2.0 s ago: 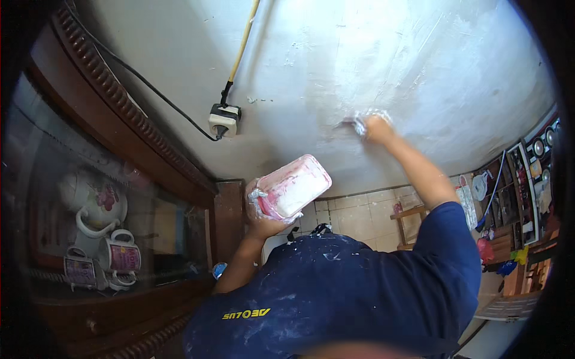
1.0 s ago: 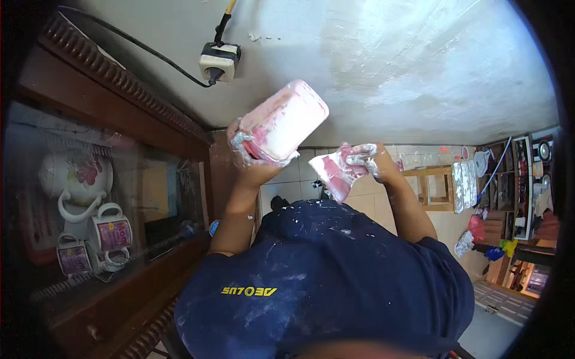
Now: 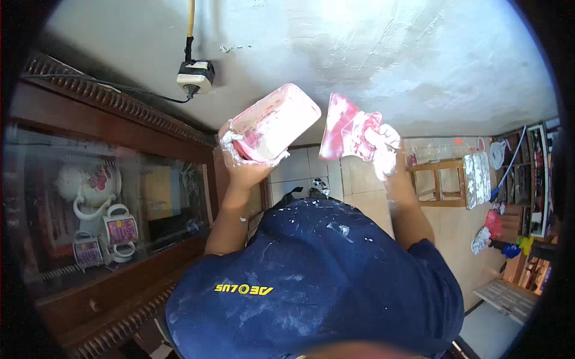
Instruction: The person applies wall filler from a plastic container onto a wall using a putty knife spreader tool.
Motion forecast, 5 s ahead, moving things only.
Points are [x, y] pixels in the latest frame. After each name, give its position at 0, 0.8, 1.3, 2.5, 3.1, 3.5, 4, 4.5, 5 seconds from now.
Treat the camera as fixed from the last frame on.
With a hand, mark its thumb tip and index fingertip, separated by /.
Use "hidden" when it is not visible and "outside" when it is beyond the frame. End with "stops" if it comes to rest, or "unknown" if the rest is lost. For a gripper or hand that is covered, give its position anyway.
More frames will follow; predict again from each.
pink plastic filler container: [274, 124] [279, 129] [298, 137] [323, 119] [308, 150] [312, 148] [322, 151] [384, 162] [375, 153]
pink putty spreader: [347, 128] [350, 112] hidden [380, 137] [360, 88] hidden [361, 141] [389, 165] [389, 145]
left hand: [286, 151]/[240, 122] [291, 158]/[245, 124] [308, 168]/[262, 133] [333, 151]/[283, 113] [318, 179]/[268, 147] [320, 179]/[269, 146] [329, 180]/[289, 139] [375, 191]/[362, 138] [367, 187]/[349, 137]
right hand: [364, 135]/[365, 133] [369, 126]/[369, 114] unknown

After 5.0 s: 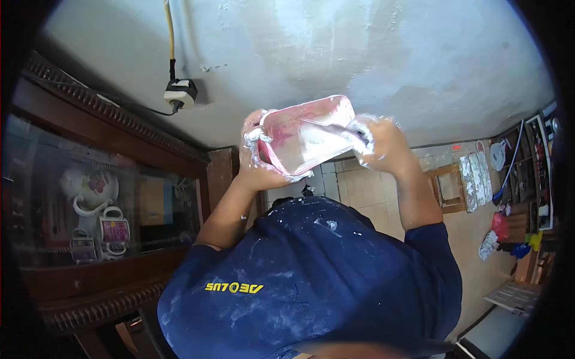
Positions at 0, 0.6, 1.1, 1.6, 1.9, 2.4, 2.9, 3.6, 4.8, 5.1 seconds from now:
pink plastic filler container: [305, 134] [262, 128] [249, 128] [222, 138] [217, 142] [231, 143] [307, 129] [397, 121] [402, 95] [358, 82]
pink putty spreader: [329, 128] [278, 145] [278, 137] [249, 147] [240, 133] [242, 132] [317, 119] [426, 109] [426, 91] [392, 77]
left hand: [308, 171]/[272, 119] [269, 154]/[235, 116] [254, 157]/[225, 120] [228, 164]/[199, 128] [223, 170]/[197, 130] [232, 168]/[210, 128] [308, 157]/[280, 116] [399, 147]/[383, 110] [408, 128]/[381, 81] [369, 118]/[325, 69]
right hand: [357, 148]/[352, 120] [311, 147]/[296, 128] [319, 138]/[287, 120] [279, 138]/[254, 127] [267, 133]/[247, 120] [272, 137]/[252, 125] [347, 134]/[342, 117] [440, 116]/[438, 113] [446, 107]/[435, 97] [422, 89]/[410, 78]

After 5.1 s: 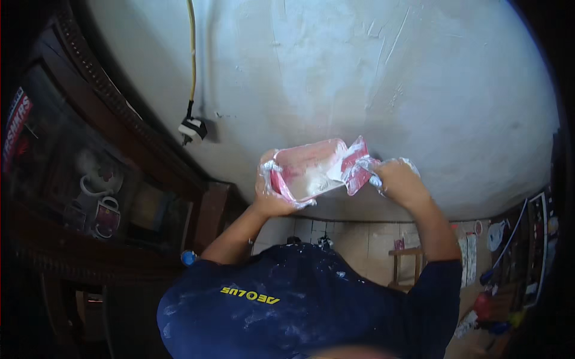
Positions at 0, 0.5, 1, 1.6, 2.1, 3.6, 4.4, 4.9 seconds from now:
pink plastic filler container: [308, 170] [264, 158] [239, 160] [229, 175] [224, 190] [221, 208] [218, 204] [225, 205]
pink putty spreader: [352, 165] [299, 138] [280, 46] [255, 20] [241, 23] [250, 119] outside [248, 74]
left hand: [312, 201]/[281, 154] [263, 185]/[235, 142] [240, 184]/[214, 147] [230, 198]/[207, 161] [225, 214]/[204, 176] [223, 232]/[203, 195] [220, 229]/[197, 190] [226, 229]/[200, 190]
right hand: [379, 181]/[370, 168] [334, 146]/[318, 132] [302, 44]/[303, 26] [268, 19]/[275, 10] [255, 11]/outside [267, 125]/[267, 109] outside [263, 77]/[264, 61]

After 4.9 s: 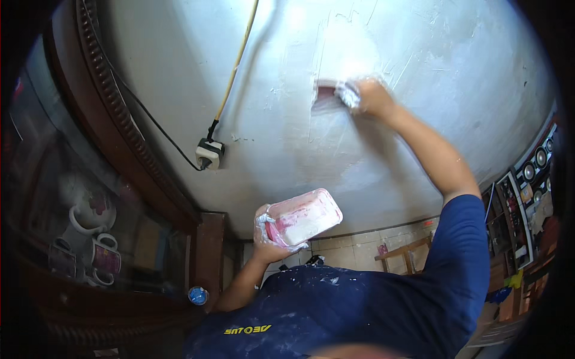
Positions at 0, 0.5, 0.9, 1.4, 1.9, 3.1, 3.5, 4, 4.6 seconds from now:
pink plastic filler container: [304, 217] [304, 218] [296, 227] [274, 210] [254, 217] [248, 230] [251, 228] [261, 221] [302, 179]
pink putty spreader: [329, 95] [384, 26] [335, 155] [290, 199] [281, 216] [276, 217] [289, 203] [306, 210] [351, 178]
left hand: [304, 241]/[274, 208] [306, 244]/[277, 208] [299, 249]/[266, 219] [274, 238]/[245, 201] [259, 243]/[235, 205] [257, 253]/[235, 218] [254, 251]/[232, 217] [266, 244]/[241, 209] [301, 199]/[276, 175]
right hand: [347, 99]/[344, 86] [402, 29]/[400, 25] [351, 150]/[348, 147] [314, 210]/[310, 194] [289, 229]/[290, 223] [286, 227]/[287, 223] [299, 213]/[299, 205] [316, 220]/[315, 211] [356, 191]/[358, 179]

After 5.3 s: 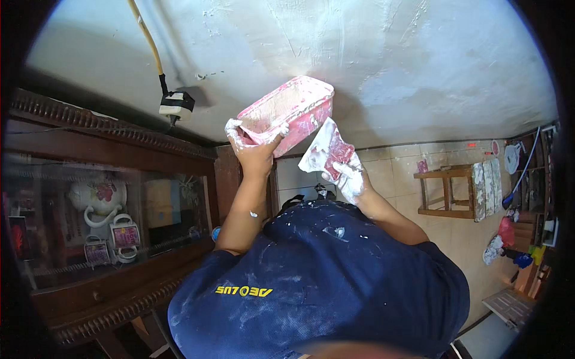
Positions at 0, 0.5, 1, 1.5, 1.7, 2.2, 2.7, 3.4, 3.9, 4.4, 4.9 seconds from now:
pink plastic filler container: [286, 113] [292, 115] [292, 122] [278, 127] [271, 136] [265, 153] [255, 151] [276, 141] [297, 138] [269, 139] [223, 159]
pink putty spreader: [327, 152] [322, 152] [314, 156] [323, 159] [322, 153] [305, 155] [323, 130] [348, 129] [358, 159] [318, 156] [289, 151]
left hand: [281, 132]/[246, 119] [286, 134]/[252, 119] [288, 139]/[253, 123] [272, 146]/[239, 133] [273, 155]/[236, 140] [264, 171]/[227, 147] [256, 171]/[220, 148] [283, 163]/[245, 140] [304, 167]/[260, 129] [281, 168]/[241, 127] [232, 183]/[204, 148]
right hand: [336, 164]/[336, 146] [331, 168]/[328, 150] [327, 173]/[321, 150] [339, 175]/[325, 154] [341, 169]/[331, 141] [329, 170]/[317, 152] [333, 152]/[336, 125] [359, 139]/[360, 124] [369, 154]/[361, 145] [339, 182]/[326, 164] [298, 160]/[302, 146]

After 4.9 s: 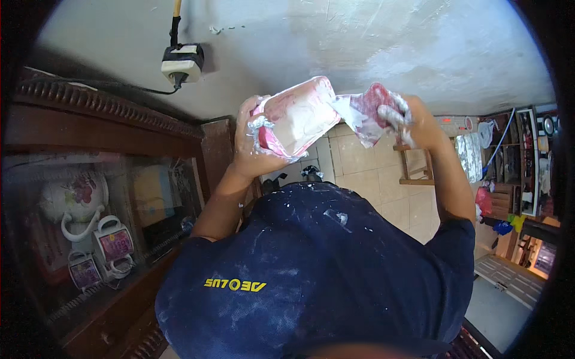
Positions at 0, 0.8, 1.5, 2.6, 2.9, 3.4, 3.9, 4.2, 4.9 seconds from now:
pink plastic filler container: [298, 118] [307, 124] [300, 94] [326, 104] [309, 106] [308, 119] [307, 118] [287, 116] [288, 93]
pink putty spreader: [367, 113] [334, 145] [428, 19] hidden hidden outside [386, 29] [376, 71] [315, 122]
left hand: [306, 150]/[271, 101] [303, 161]/[305, 133] [296, 146]/[223, 75] [315, 153]/[260, 88] [300, 152]/[249, 91] [297, 162]/[250, 100] [299, 165]/[250, 101] [279, 153]/[230, 112] [284, 130]/[234, 84]
right hand: [382, 122]/[377, 108] [335, 131]/[334, 132] [465, 42]/[440, 23] unknown

